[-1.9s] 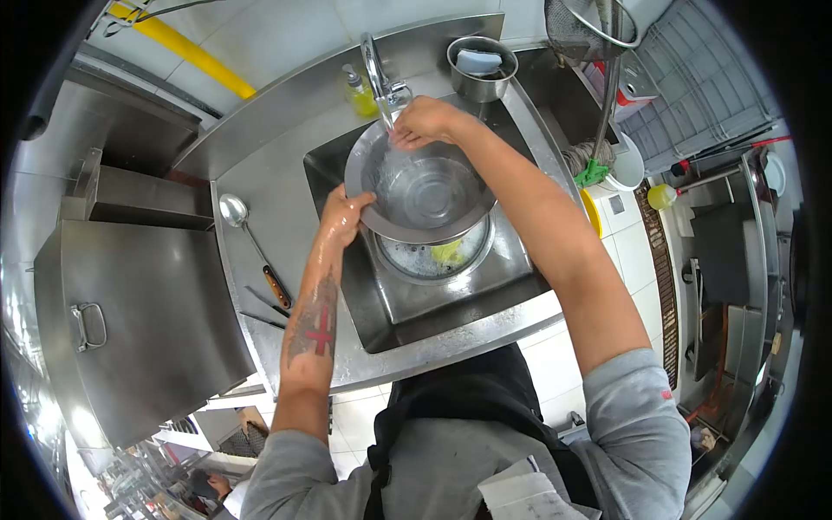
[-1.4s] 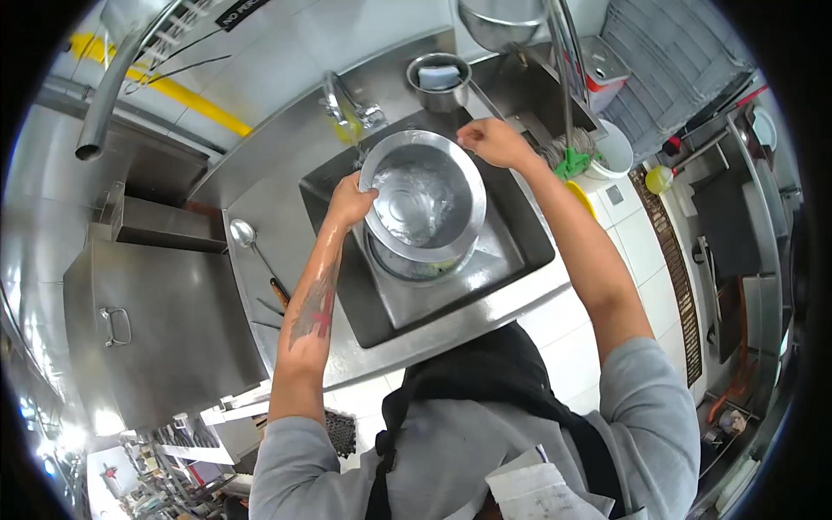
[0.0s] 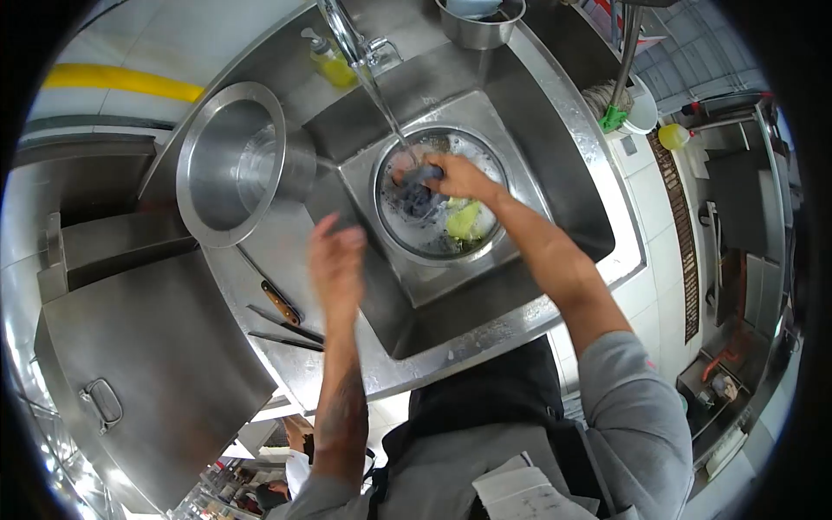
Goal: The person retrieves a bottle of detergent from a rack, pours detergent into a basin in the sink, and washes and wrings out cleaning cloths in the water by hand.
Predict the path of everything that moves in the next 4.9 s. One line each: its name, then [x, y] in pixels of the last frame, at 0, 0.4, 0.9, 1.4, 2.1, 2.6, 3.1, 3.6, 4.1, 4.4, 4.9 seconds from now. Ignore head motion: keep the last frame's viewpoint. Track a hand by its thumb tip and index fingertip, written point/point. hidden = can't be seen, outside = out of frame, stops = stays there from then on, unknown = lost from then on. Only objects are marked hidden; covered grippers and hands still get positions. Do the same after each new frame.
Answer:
blue-grey cloth: [419, 186] [417, 155] [415, 162] [431, 157] [407, 179] [432, 193] [428, 146] [436, 183] [438, 149] [415, 167] [417, 138]
left hand: [338, 239]/[315, 222] [386, 129]/[391, 132] [397, 136]/[406, 142] [401, 160]/[416, 157] [370, 179]/[389, 167] [417, 179]/[407, 181] [361, 153]/[379, 142] [415, 162]/[414, 166] [375, 153]/[394, 146] [397, 136]/[408, 141] [389, 138]/[389, 130]
right hand: [429, 185]/[424, 170] [443, 134]/[436, 121] [393, 127]/[407, 132] [440, 138]/[432, 134] [447, 170]/[440, 156] [403, 158]/[414, 151] [439, 136]/[436, 132] [391, 129]/[402, 136] [452, 133]/[453, 134] [390, 150]/[399, 144] [448, 157]/[440, 125]

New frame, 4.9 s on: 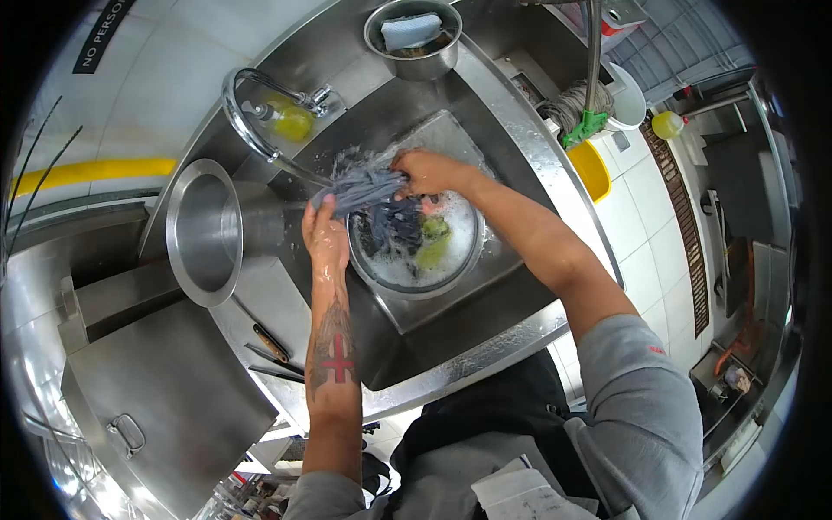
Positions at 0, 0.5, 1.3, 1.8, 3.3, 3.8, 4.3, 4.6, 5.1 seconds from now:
blue-grey cloth: [364, 192] [370, 225] [364, 164] [341, 192] [376, 247] [287, 320] [278, 325] stops
blue-grey cloth: hidden hidden hidden hidden hidden [398, 254] [380, 243] [389, 249] [395, 251]
left hand: [334, 200]/[335, 191] [350, 206]/[360, 194] [351, 188]/[351, 183] [321, 204]/[328, 187] [376, 243]/[370, 242] [246, 312]/[251, 314] [312, 321]/[296, 314] [383, 265]/[382, 263] [392, 257]/[382, 249]
right hand: [397, 207]/[390, 172] [344, 218]/[356, 207] [266, 107]/[322, 109] [366, 208]/[379, 181] [402, 295]/[392, 286] [416, 258]/[406, 236] [409, 226]/[398, 225] [424, 235]/[424, 227] [423, 240]/[411, 223]

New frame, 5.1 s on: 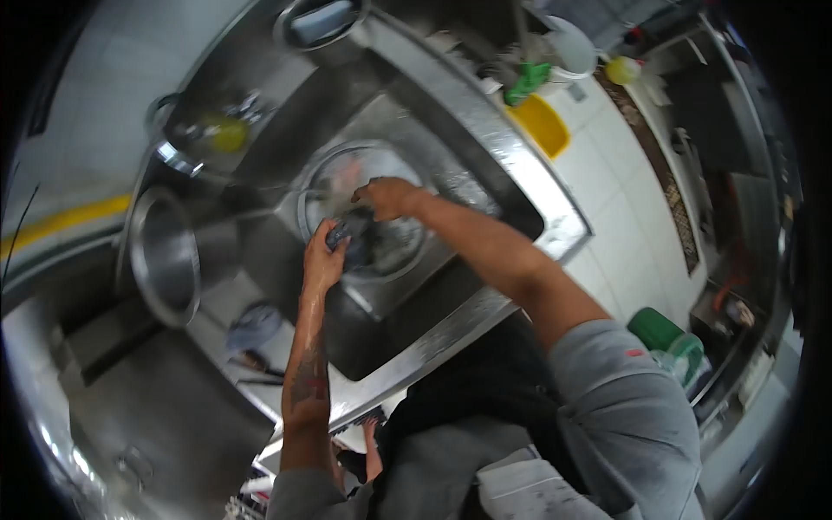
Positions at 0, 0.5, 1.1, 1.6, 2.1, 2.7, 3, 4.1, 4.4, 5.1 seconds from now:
blue-grey cloth: [348, 234] [225, 249] [292, 206] [296, 204] [338, 185] [312, 212] [357, 205] [344, 208] [336, 208] [345, 218]
left hand: [345, 240]/[334, 234] [182, 290]/[171, 277] [275, 203]/[284, 202] [251, 266]/[240, 250] [282, 179]/[301, 169] [270, 236]/[286, 220] [322, 211]/[336, 208] [294, 195]/[312, 187] [314, 213]/[316, 208] [324, 193]/[335, 191]
right hand: [375, 218]/[361, 204] [168, 209]/[168, 199] [273, 182]/[284, 148] [285, 142]/[288, 119] [274, 196]/[282, 192] [342, 182]/[337, 163] [306, 252]/[308, 244] [286, 200]/[300, 199] [305, 188]/[331, 183] [296, 168]/[313, 174]

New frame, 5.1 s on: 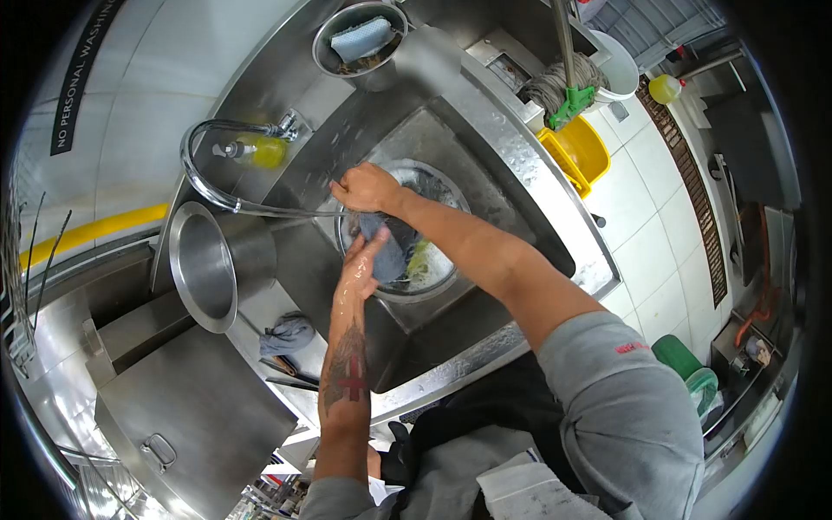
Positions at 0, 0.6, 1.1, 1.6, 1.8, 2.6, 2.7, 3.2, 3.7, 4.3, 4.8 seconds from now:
blue-grey cloth: [381, 247] [404, 210] [361, 224] [341, 246] [367, 233] [339, 243] [355, 244] [373, 260] [385, 209] [347, 226] [371, 235]
left hand: [362, 223]/[373, 220] [334, 227]/[342, 218] [315, 234]/[330, 225] [298, 244]/[316, 229] [300, 267]/[311, 248] [288, 270]/[307, 247] [316, 256]/[341, 236] [351, 249]/[342, 239] [320, 233]/[332, 218] [279, 236]/[298, 218] [330, 210]/[352, 198]
right hand: [335, 196]/[351, 201] [329, 245]/[337, 231] [332, 226]/[332, 213] [361, 241]/[363, 221] [383, 206]/[379, 195] [388, 204]/[383, 197] [363, 210]/[353, 204] [338, 237]/[343, 223] [321, 244]/[330, 231] [378, 199]/[386, 193] [313, 195]/[331, 193]

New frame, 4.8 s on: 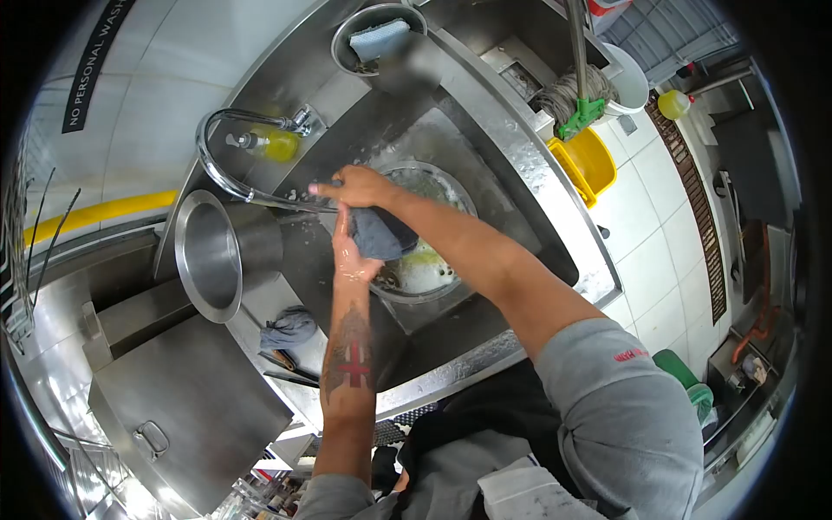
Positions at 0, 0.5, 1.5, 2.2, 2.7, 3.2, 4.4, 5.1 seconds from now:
blue-grey cloth: [380, 233] [390, 230] [247, 305] [328, 246] [327, 211] [295, 251] [298, 390] [298, 390]
yellow-green cloth: [421, 256] [421, 256] [421, 256] [421, 256] [421, 256] [421, 256] [407, 248] [341, 195]
left hand: [340, 206]/[362, 196] [342, 226]/[356, 219] [345, 197]/[332, 181] [323, 243]/[324, 220] [311, 192]/[319, 183] [281, 214]/[297, 200] [294, 360]/[262, 357] [337, 200]/[332, 188]
right hand: [324, 190]/[342, 189] [354, 212]/[363, 200] [229, 246]/[225, 213] [358, 227]/[362, 195] [373, 221]/[366, 204] [306, 234]/[306, 227] [414, 257]/[407, 243] [355, 209]/[358, 175]

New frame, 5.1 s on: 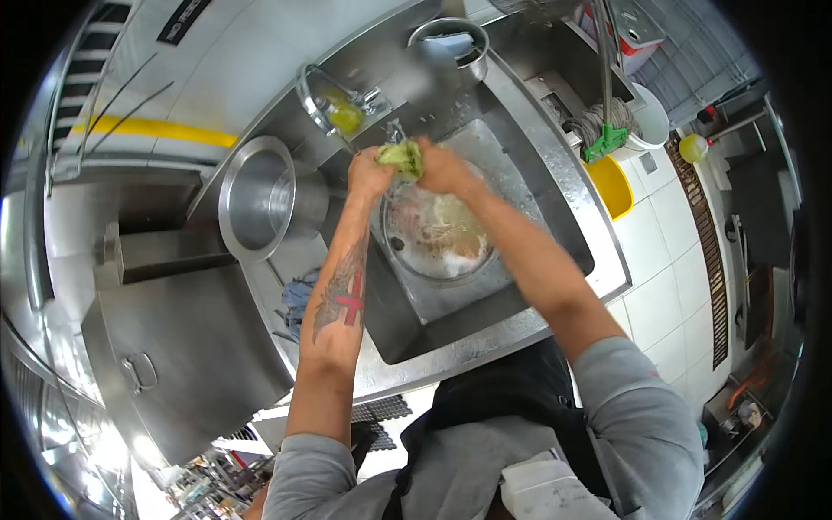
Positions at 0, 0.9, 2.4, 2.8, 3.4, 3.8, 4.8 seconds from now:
yellow-green cloth: [400, 159] [390, 177] [305, 313] stops
pink cloth: [429, 227] [429, 227] [417, 239] [380, 190] [389, 169] [412, 196] [380, 207]
left hand: [395, 164]/[390, 155] [380, 139]/[379, 140] [390, 244]/[381, 232] [315, 196]/[325, 196] [326, 176]/[342, 160] [387, 169]/[405, 162] [356, 199]/[369, 191]
right hand: [409, 174]/[415, 148] [382, 143]/[367, 166] [377, 222]/[383, 219] [407, 127]/[416, 126] [408, 139]/[399, 137] [370, 163]/[387, 165] [405, 186]/[409, 189]

